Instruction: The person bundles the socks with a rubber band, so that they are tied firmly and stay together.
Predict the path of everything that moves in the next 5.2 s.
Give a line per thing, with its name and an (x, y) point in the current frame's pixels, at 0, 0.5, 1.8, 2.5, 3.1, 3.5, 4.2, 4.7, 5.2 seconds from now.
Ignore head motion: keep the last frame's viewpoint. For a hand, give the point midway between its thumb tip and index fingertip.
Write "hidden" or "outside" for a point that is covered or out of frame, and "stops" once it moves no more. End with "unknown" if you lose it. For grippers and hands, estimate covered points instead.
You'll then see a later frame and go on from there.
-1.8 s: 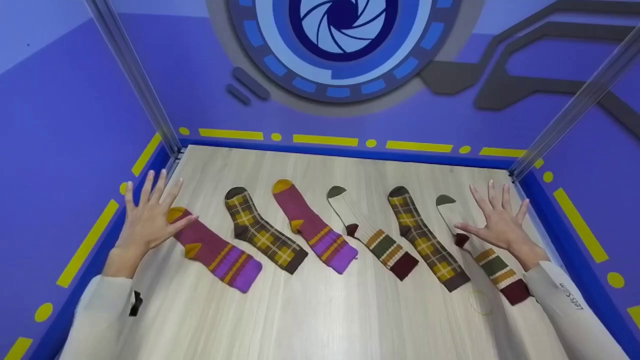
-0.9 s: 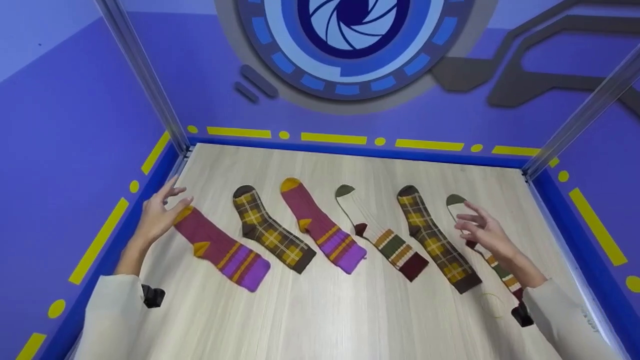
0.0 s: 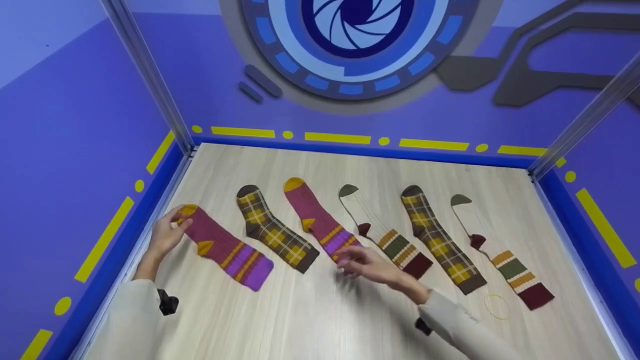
pink and purple striped sock: (221, 247) (221, 247) (220, 250) (248, 259) (295, 287) (330, 293) stops
left hand: (193, 216) (189, 220) (193, 221) (208, 231) (244, 261) (275, 282) (285, 285) (287, 287) (287, 242)
right hand: (344, 263) (290, 268) (271, 279) (303, 272) (357, 286) (390, 285) (391, 290) (392, 291) (387, 275)

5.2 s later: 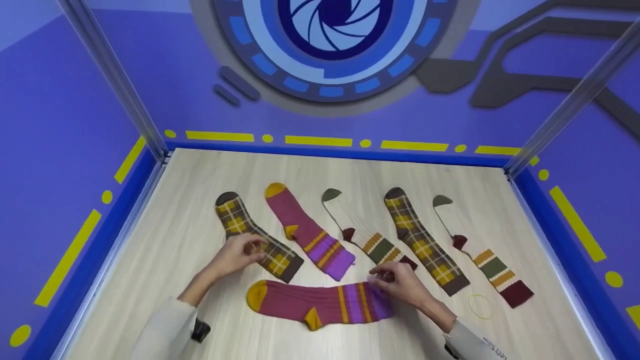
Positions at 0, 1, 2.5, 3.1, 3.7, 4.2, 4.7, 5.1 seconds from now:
pink and purple striped sock: (306, 231) (306, 231) (314, 232) (316, 232) (326, 234) (331, 273) (323, 298) (322, 300)
left hand: (269, 252) (273, 197) (281, 192) (288, 190) (279, 205) (273, 254) (264, 287) (258, 290)
right hand: (373, 280) (349, 263) (358, 253) (360, 253) (383, 246) (398, 263) (386, 287) (386, 293)

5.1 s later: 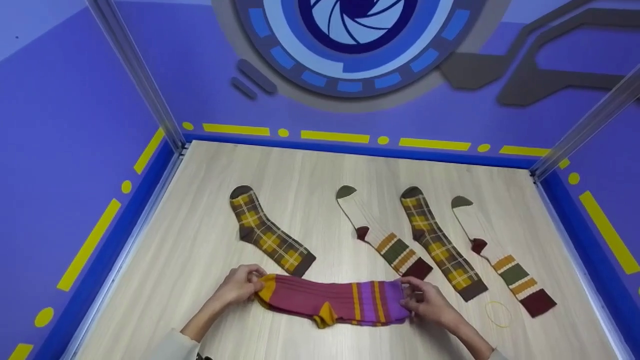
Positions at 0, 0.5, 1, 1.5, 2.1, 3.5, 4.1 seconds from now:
brown and yellow plaid sock: (266, 233) (266, 233) (266, 233) (266, 233) (266, 233) (281, 238) (312, 247)
left hand: (270, 285) (268, 288) (268, 289) (257, 258) (236, 204) (243, 213) (266, 228)
right hand: (399, 295) (398, 296) (396, 297) (396, 278) (337, 265) (332, 255) (366, 245)

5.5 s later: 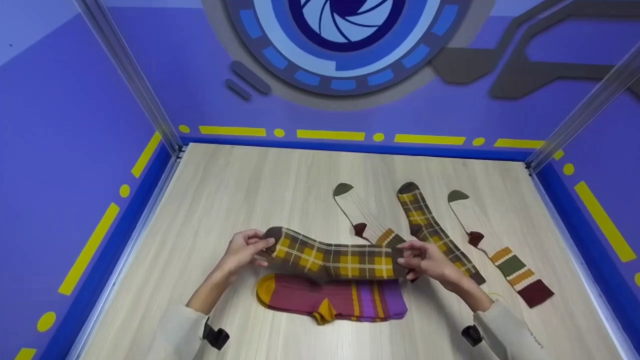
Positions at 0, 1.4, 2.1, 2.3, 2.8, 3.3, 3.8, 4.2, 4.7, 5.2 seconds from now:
pink and purple striped sock: (331, 299) (344, 317) (340, 297) (339, 296) (339, 296) hidden hidden hidden hidden hidden
brown and yellow plaid sock: (330, 260) (331, 292) (327, 271) (325, 270) (326, 270) (353, 254) stops
left hand: (277, 245) (271, 284) (267, 262) (271, 259) (276, 259) (308, 215) (385, 193) (400, 190) (410, 191) (412, 197)
right hand: (401, 259) (392, 291) (391, 271) (389, 271) (391, 272) (447, 257) (475, 275) (478, 279) (479, 281) (481, 275)

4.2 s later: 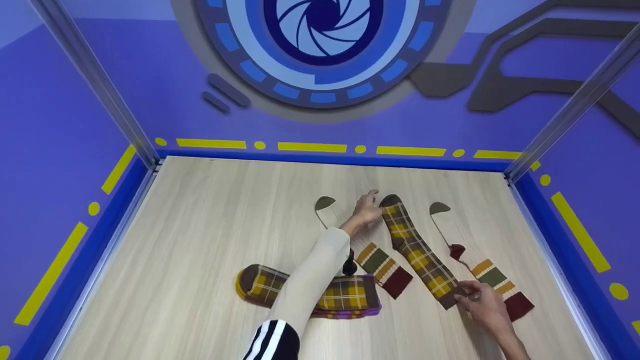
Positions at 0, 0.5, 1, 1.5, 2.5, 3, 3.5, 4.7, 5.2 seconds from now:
brown and yellow plaid sock: (417, 252) (417, 251) (418, 253) (421, 248) (380, 242) (359, 257) (323, 277) (310, 294) (310, 293)
left hand: (382, 203) (392, 204) (394, 210) (394, 210) (341, 206) (314, 230) (277, 253) (250, 277) (258, 287)
right hand: (460, 294) (461, 295) (462, 289) (478, 274) (443, 264) (424, 268) (392, 278) (379, 286) (374, 293)

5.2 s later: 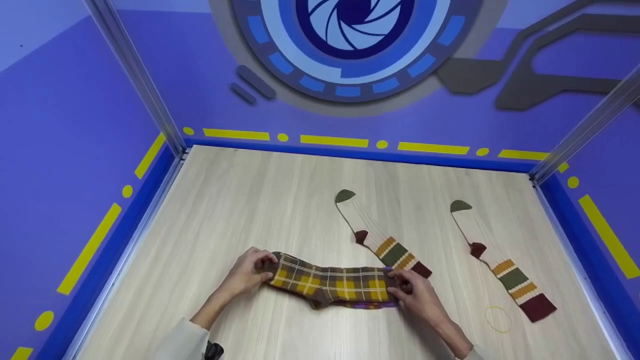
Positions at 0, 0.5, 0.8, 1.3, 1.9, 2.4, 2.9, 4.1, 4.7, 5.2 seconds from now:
cream sock with striped maroon cuff: (376, 238) (376, 238) (376, 238) (376, 238) (376, 238) (381, 230) (380, 232) (368, 230) (347, 265) (338, 283)
left hand: (279, 273) (276, 265) (278, 269) (278, 257) (322, 203) (344, 193) (340, 202) (321, 189) (285, 230) (272, 263)
right hand: (392, 286) (393, 287) (394, 288) (415, 288) (439, 271) (429, 273) (427, 268) (423, 241) (410, 269) (399, 283)

